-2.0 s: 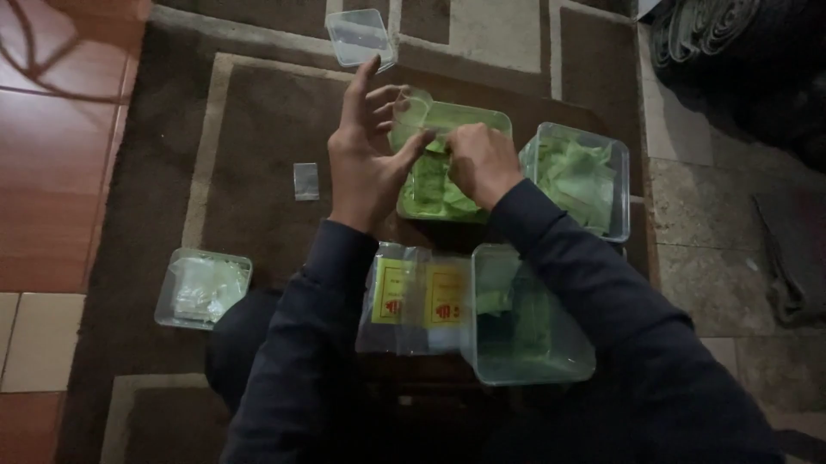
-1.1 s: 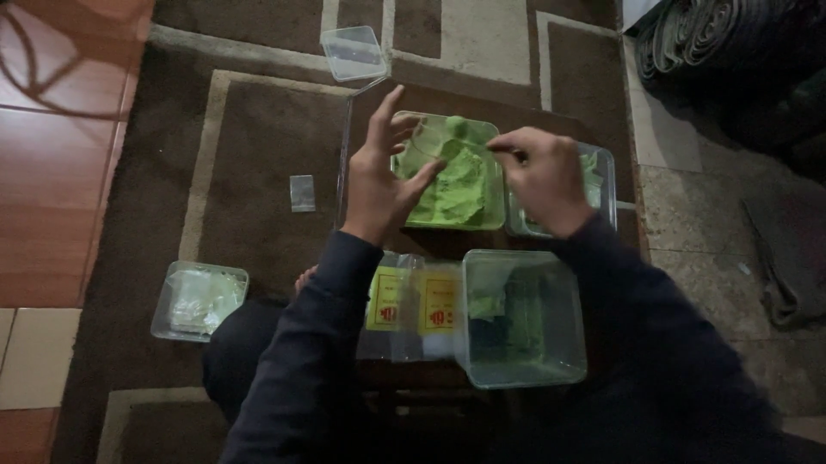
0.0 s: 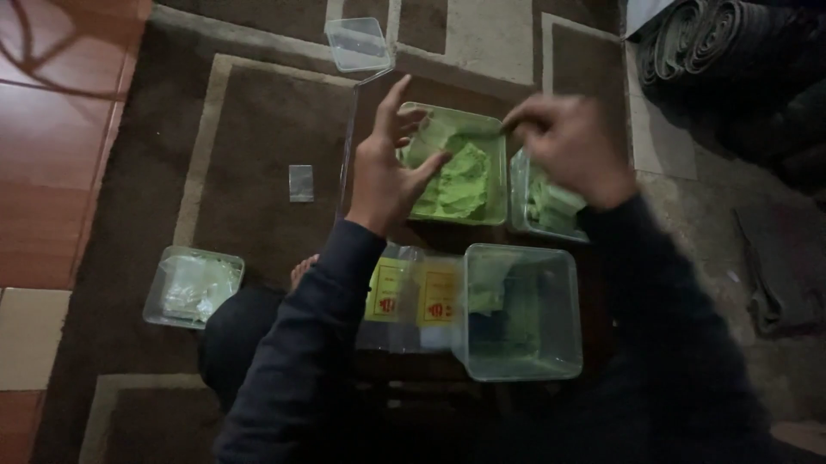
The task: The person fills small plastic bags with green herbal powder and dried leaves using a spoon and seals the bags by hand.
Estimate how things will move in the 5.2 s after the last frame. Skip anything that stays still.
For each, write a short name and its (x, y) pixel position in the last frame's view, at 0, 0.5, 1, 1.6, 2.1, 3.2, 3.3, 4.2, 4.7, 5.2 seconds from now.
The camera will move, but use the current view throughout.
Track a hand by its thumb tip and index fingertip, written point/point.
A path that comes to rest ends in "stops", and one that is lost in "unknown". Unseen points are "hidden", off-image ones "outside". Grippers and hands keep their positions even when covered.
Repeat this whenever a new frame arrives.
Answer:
small green spoon: (484, 133) (454, 192) stops
small clear zip bag: (430, 142) (448, 164) (503, 241) (537, 254) (537, 270) (526, 294) (526, 295) (528, 291) (531, 297) (527, 291)
deep clear plastic tub, nearly empty: (521, 313) (521, 313) (536, 331) (531, 320) stops
left hand: (451, 157)/(404, 79) (461, 164)/(452, 114) (527, 225)/(539, 184) (537, 275)/(542, 253) (530, 279)/(531, 270) (544, 290)/(548, 281) (544, 291)/(547, 282) (533, 289)/(539, 285) (541, 289)/(546, 288) (559, 304)/(559, 280)
right hand: (521, 131)/(500, 131) (497, 180)/(490, 165) (526, 249)/(529, 221) (575, 267)/(573, 256) (551, 290)/(554, 268) (543, 293)/(548, 282) (542, 290)/(547, 281) (560, 283)/(572, 270) (558, 304)/(562, 262) (550, 291)/(557, 292)

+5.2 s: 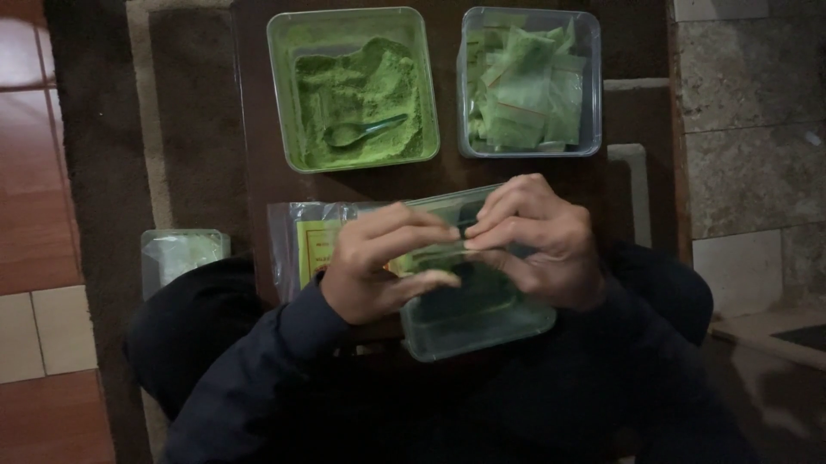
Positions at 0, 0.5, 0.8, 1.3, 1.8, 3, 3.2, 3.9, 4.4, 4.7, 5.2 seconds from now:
small clear zip bag: (452, 247) (452, 230) (452, 236) (443, 226) (432, 242) stops
left hand: (460, 276)/(461, 243) (437, 247)/(426, 248) (431, 243)/(433, 246) (417, 226)/(424, 222) (351, 180)/(365, 162) (205, 258)/(212, 259) (224, 244)/(225, 257) (214, 267)/(197, 269) (193, 259)/(195, 267) (178, 248)/(175, 252) (358, 197)/(358, 152)
right hand: (463, 252)/(470, 253) (469, 233)/(473, 233) (468, 228)/(463, 228) (470, 224)/(452, 193) (451, 269)/(432, 258) (459, 272)/(444, 263) (451, 268)/(437, 257) (446, 268)/(429, 250) (447, 263)/(428, 243) (455, 271)/(438, 255) (498, 243)/(486, 188)

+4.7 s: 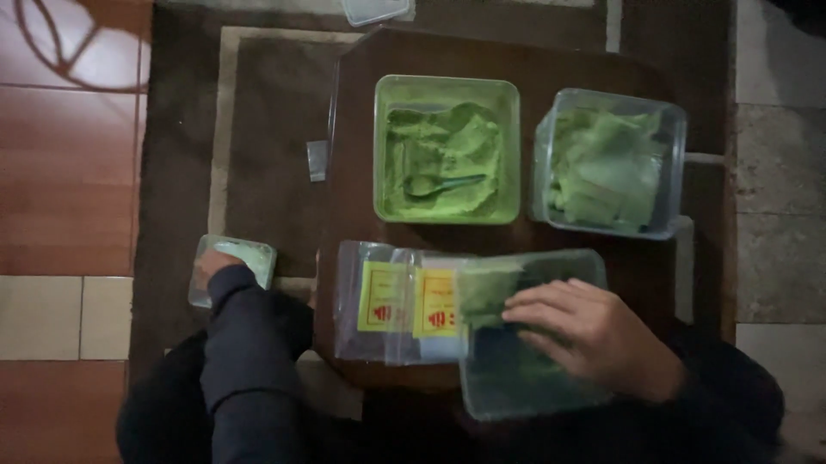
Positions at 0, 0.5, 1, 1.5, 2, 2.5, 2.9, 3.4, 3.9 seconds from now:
small clear zip bag: hidden (486, 311) (532, 292) (532, 278) (542, 318) (534, 315) (530, 307) (530, 305) (524, 304)
left hand: (225, 256)/(220, 259) (458, 268)/(467, 228) (493, 279)/(492, 264) (502, 275)/(495, 229) (539, 338)/(570, 279) (544, 354)/(567, 272) (535, 336)/(546, 256) (538, 333)/(549, 258) (535, 330)/(550, 256)
right hand: (519, 340)/(505, 322) (583, 329)/(572, 271) (564, 305)/(570, 282) (575, 281)/(575, 272) (560, 301)/(560, 294) (582, 312)/(565, 305) (588, 315)/(573, 313) (582, 308)/(566, 334) (559, 312)/(547, 312)

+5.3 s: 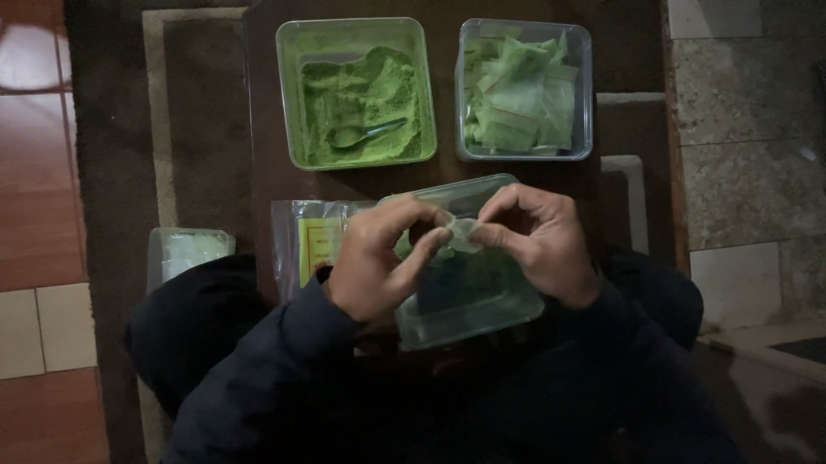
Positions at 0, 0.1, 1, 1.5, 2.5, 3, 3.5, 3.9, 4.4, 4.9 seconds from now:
small clear zip bag: (461, 236) (466, 236) (463, 222) (461, 249) (286, 99) (233, 108) (232, 104) (222, 102) (202, 96) (188, 93)
left hand: (447, 227)/(448, 227) (453, 243)/(454, 240) (464, 261)/(449, 176) (477, 259)/(474, 211) (313, 105)/(253, 46) (267, 121)/(188, 58) (269, 113)/(190, 54) (258, 114)/(178, 54) (243, 111)/(154, 45) (229, 106)/(135, 40)
right hand: (463, 229)/(475, 226) (467, 223)/(478, 223) (491, 218)/(492, 211) (477, 234)/(476, 221) (406, 160)/(399, 152) (385, 120)/(390, 118) (390, 146)/(384, 148) (389, 101)/(385, 112) (360, 98)/(380, 91) (373, 74)/(378, 79)

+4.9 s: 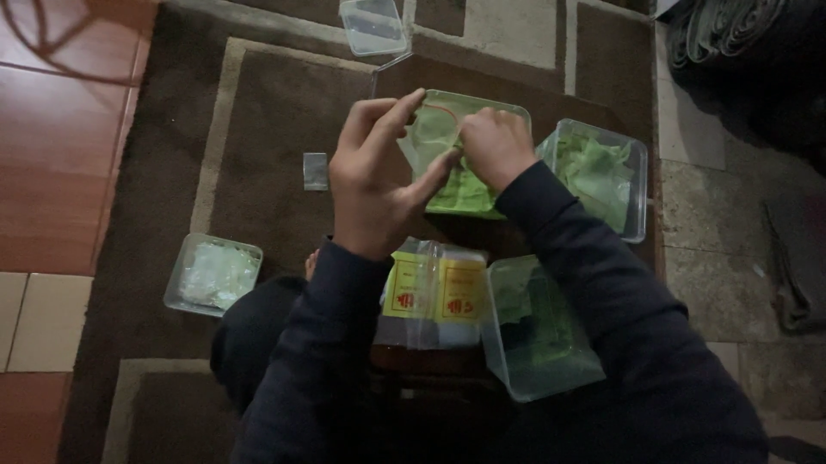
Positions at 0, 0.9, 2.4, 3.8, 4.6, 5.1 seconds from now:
small green spoon: hidden hidden (528, 155) hidden hidden (474, 142)
small clear zip bag: (431, 134) (439, 132) (469, 166) (446, 135) (447, 125) (455, 138)
left hand: (453, 150)/(417, 90) (456, 148)/(426, 92) (484, 180)/(477, 136) (459, 139)/(448, 103) (463, 139)/(425, 69) (470, 157)/(443, 76)
right hand: (473, 140)/(478, 145) (460, 162)/(454, 166) (556, 165)/(545, 161) (515, 187)/(496, 189) (468, 153)/(446, 156) (494, 138)/(481, 140)

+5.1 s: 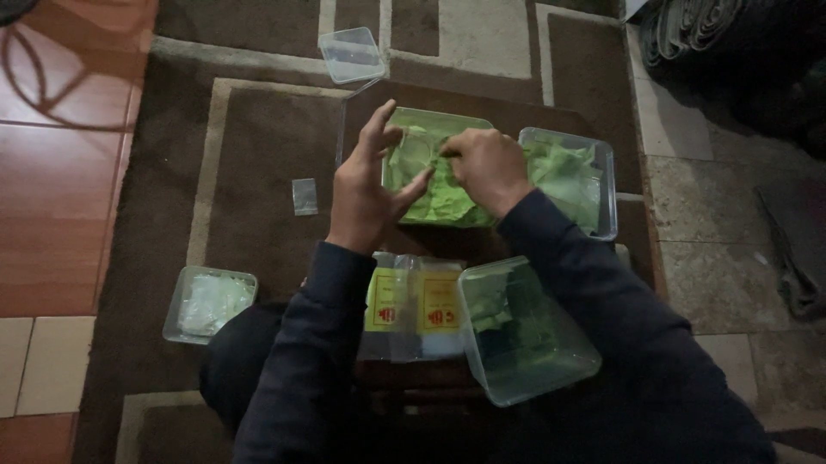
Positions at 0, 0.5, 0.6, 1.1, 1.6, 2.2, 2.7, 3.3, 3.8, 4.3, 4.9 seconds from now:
small green spoon: (439, 157) (483, 143) (478, 153) (464, 177) (466, 148) (445, 152) (431, 155) (489, 142) (461, 172) (460, 190) hidden
small clear zip bag: (410, 156) (426, 169) (429, 171) (437, 184) (401, 149) (389, 139) (397, 144) (430, 164) (438, 180) (422, 147) (477, 209)
left hand: (429, 173)/(389, 101) (444, 187)/(413, 114) (446, 188)/(419, 116) (454, 197)/(443, 129) (424, 155)/(357, 88) (411, 153)/(339, 84) (414, 154)/(346, 85) (451, 177)/(409, 105) (457, 190)/(434, 120) (437, 160)/(387, 91) (466, 192)/(478, 156)
right hand: (457, 152)/(445, 154) (521, 152)/(514, 152) (515, 161)/(509, 160) (490, 161)/(487, 167) (490, 154)/(483, 153) (434, 147)/(443, 161) (442, 151)/(441, 157) (532, 148)/(523, 147) (501, 164)/(488, 157) (484, 192)/(473, 190) (486, 248)/(468, 205)

